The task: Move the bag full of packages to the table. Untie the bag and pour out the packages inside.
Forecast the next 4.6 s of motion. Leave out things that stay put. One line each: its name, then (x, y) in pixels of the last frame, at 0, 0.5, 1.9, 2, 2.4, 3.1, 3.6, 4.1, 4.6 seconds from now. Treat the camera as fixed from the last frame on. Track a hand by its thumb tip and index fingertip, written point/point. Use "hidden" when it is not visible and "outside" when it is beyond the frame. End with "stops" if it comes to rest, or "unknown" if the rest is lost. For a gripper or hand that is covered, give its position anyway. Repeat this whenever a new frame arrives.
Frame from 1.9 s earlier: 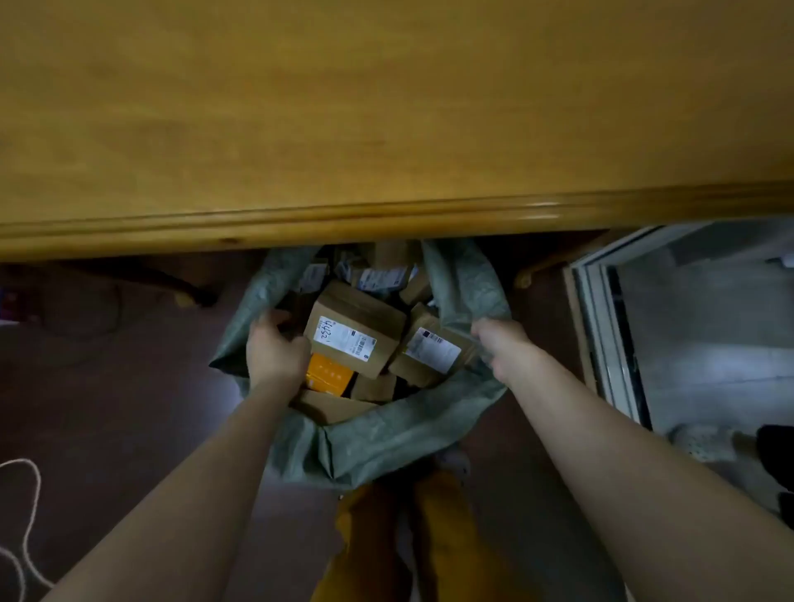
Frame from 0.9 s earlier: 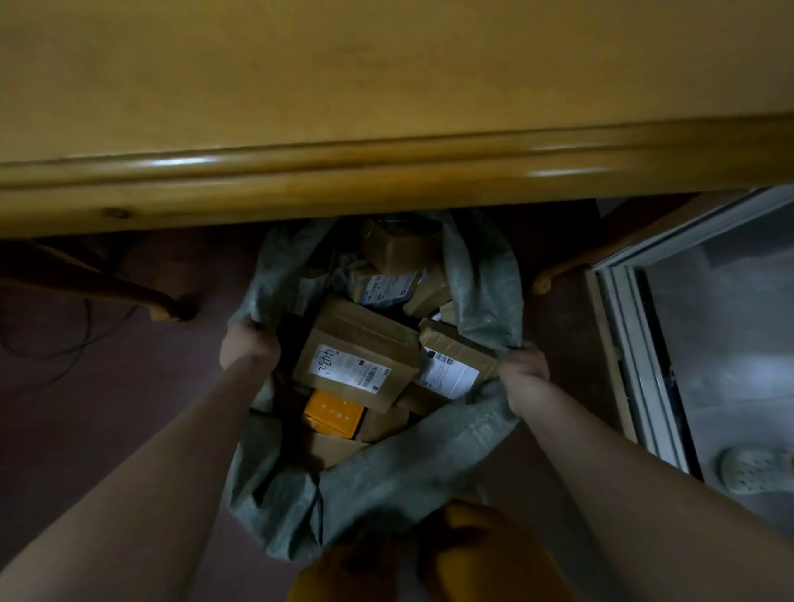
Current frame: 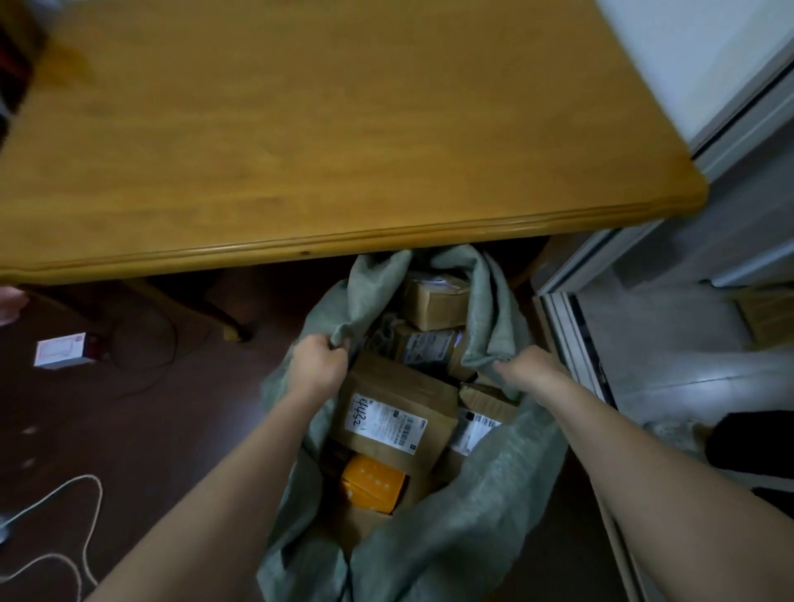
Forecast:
green woven sack of packages: (416, 434) (428, 526) hidden hidden outside outside outside outside outside
left hand: (345, 336)/(344, 352) (327, 332)/(299, 374) unknown
right hand: (489, 362)/(511, 374) (525, 388)/(549, 416) unknown

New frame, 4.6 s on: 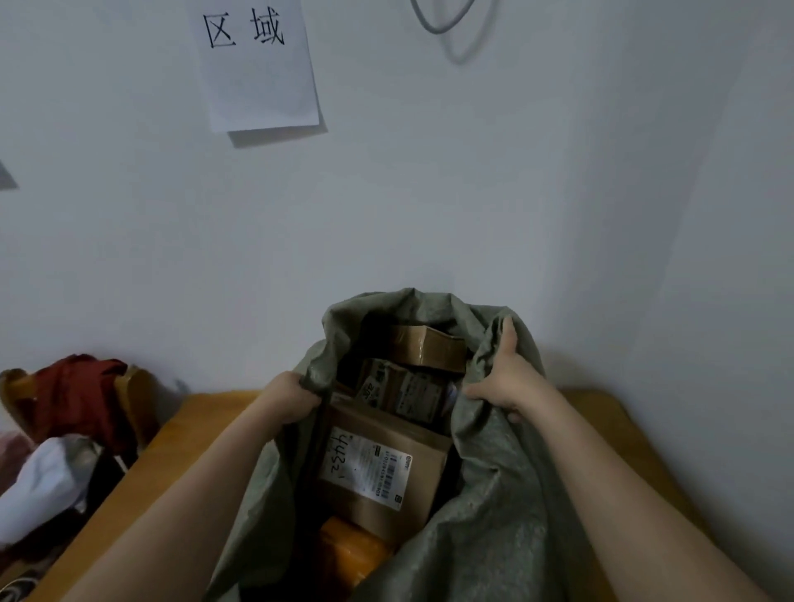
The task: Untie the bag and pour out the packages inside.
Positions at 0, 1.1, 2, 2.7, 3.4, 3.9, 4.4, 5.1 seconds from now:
green woven sack of packages: (409, 459) (414, 456) (422, 464) (456, 474) (456, 464) (460, 456) (429, 441) (411, 424)
left hand: (318, 401)/(313, 398) (435, 440)/(444, 439) (384, 399)/(405, 395) (334, 424)/(333, 443) (335, 414)/(346, 442) (342, 445)/(331, 453) (309, 371)/(303, 370) (374, 260)/(381, 264)
right hand: (465, 389)/(510, 312) (419, 395)/(447, 388) (482, 413)/(484, 415) (475, 430)/(509, 436) (500, 429)/(510, 428) (504, 431)/(516, 430) (504, 414)/(511, 417) (514, 437)/(503, 439)

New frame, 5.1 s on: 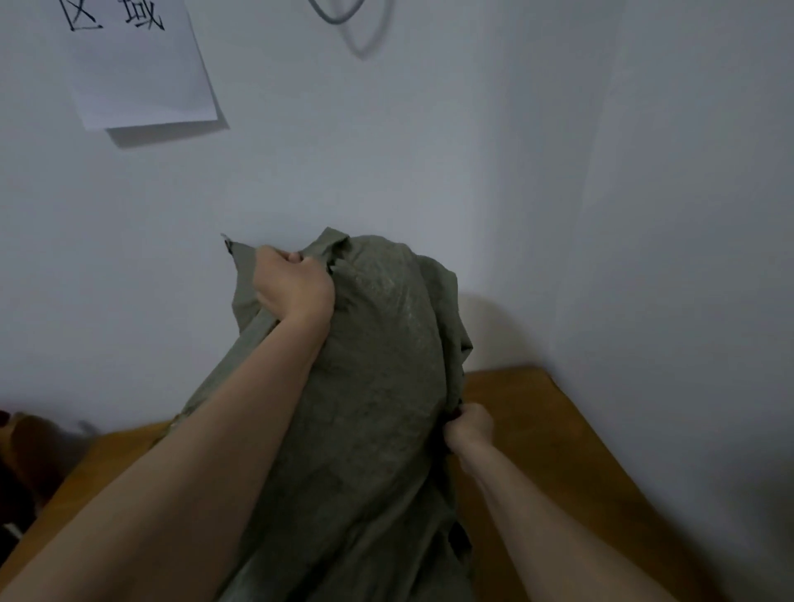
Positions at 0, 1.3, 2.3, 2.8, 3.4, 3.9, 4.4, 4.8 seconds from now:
green woven sack of packages: (347, 428) (441, 443) (475, 454) (495, 441) (476, 458) (484, 459) (480, 443) (486, 430)
left hand: (288, 262)/(295, 264) (423, 302)/(428, 304) (491, 367)/(415, 344) (476, 361)/(471, 362) (385, 402)/(336, 428) (414, 398)/(394, 433) (410, 372)/(378, 359) (433, 372)/(385, 364)
right hand: (453, 423)/(443, 427) (510, 405)/(503, 426) (569, 427)/(579, 454) (563, 360)/(585, 388) (519, 424)/(538, 396) (544, 448)/(557, 405) (537, 469)/(541, 406) (519, 348)/(524, 336)

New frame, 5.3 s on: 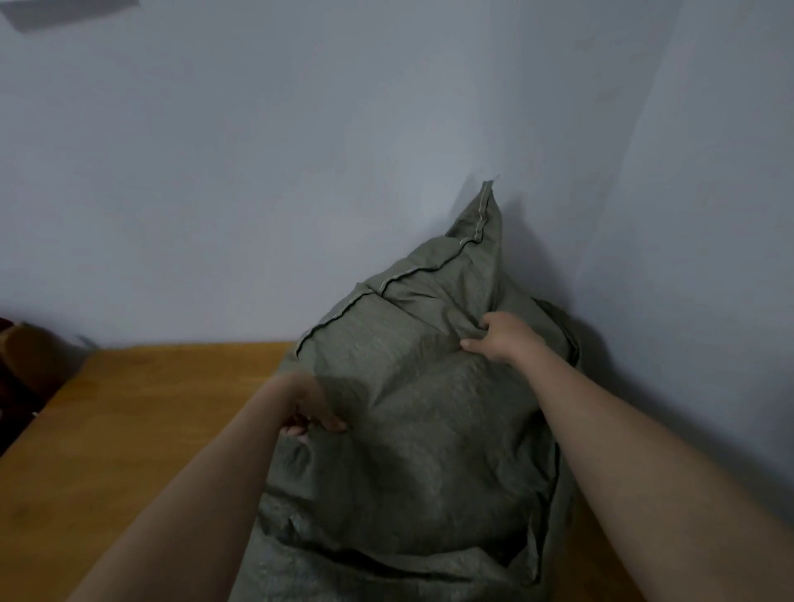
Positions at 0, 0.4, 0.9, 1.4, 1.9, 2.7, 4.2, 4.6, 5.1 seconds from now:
green woven sack of packages: (416, 434) (425, 433) (443, 418) (432, 420) (440, 418) (438, 423) (452, 417) (450, 419) (417, 420)
left hand: (338, 416)/(313, 426) (318, 361)/(319, 360) (376, 321)/(380, 329) (332, 354)/(332, 343) (314, 359)/(268, 332) (293, 364)/(278, 345) (296, 334)/(290, 343) (325, 333)/(302, 348) (373, 309)/(351, 253)
right hand: (453, 341)/(476, 330) (495, 372)/(509, 360) (487, 320)/(510, 305) (448, 319)/(471, 291) (498, 317)/(492, 328) (483, 307)/(503, 300) (516, 305)/(568, 259) (538, 303)/(551, 304) (445, 306)/(453, 298)

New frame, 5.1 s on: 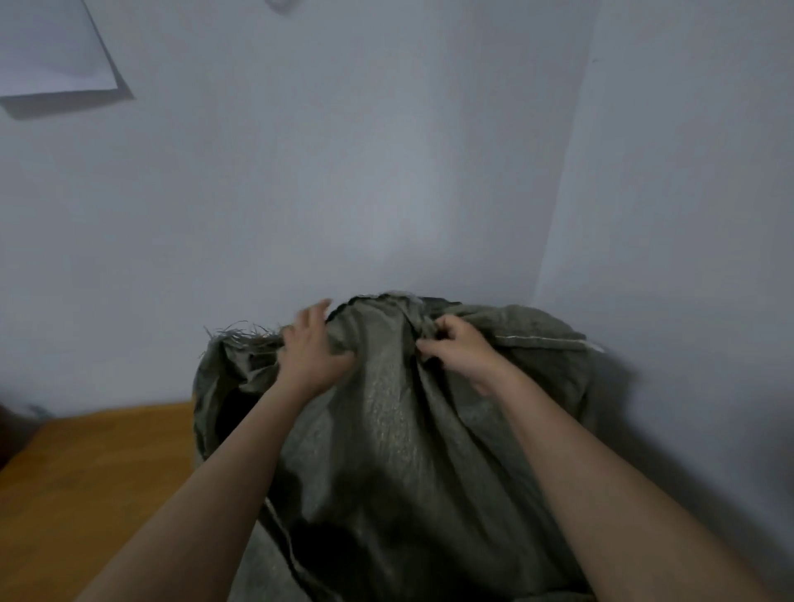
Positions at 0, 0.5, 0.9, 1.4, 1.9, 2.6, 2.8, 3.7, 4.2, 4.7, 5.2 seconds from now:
green woven sack of packages: (397, 453) (408, 452) (406, 453) (412, 446) (392, 459) (384, 446) (384, 435) (395, 436) (401, 451) (405, 451) (407, 425)
left hand: (351, 351)/(328, 303) (390, 365)/(386, 356) (376, 330)/(369, 344) (387, 305)/(386, 331) (418, 325)/(423, 335) (441, 335)/(447, 345) (396, 344)/(415, 328) (403, 298)/(410, 309) (368, 350)/(383, 333) (351, 379)/(367, 371) (342, 257)/(343, 270)
right hand: (416, 344)/(422, 336) (480, 366)/(516, 296) (492, 375)/(539, 343) (548, 286)/(535, 276) (412, 368)/(452, 292) (404, 361)/(426, 328) (440, 361)/(444, 341) (394, 359)/(436, 293) (439, 359)/(439, 357) (438, 360)/(441, 359) (444, 291)/(455, 290)

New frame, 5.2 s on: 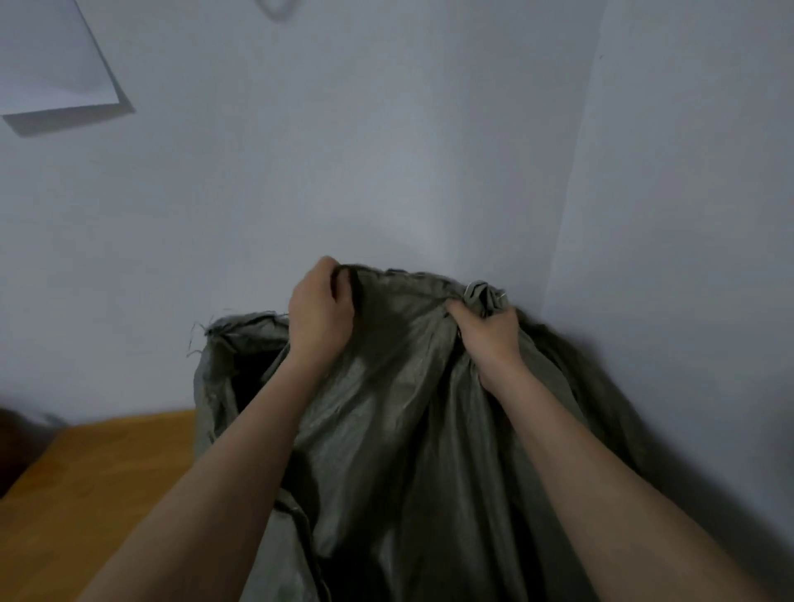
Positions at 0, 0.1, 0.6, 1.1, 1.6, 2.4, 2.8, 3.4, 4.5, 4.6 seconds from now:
green woven sack of packages: (409, 441) (407, 449) (417, 459) (419, 465) (429, 444) (432, 466) (440, 463) stops
left hand: (340, 268)/(342, 281) (365, 299)/(363, 307) (392, 358)/(412, 358) (368, 376)/(385, 339) (328, 278)/(330, 298) (392, 373)/(409, 371) (333, 345)/(338, 341) (330, 296)/(321, 334) (293, 346)/(282, 337) (272, 336)/(264, 309)
right hand: (447, 300)/(458, 299) (446, 302)/(458, 304) (389, 385)/(420, 320) (418, 387)/(422, 377) (433, 311)/(444, 311) (395, 368)/(417, 359) (416, 382)/(426, 372) (416, 392)/(424, 380) (416, 401)/(444, 383) (419, 399)/(443, 382)

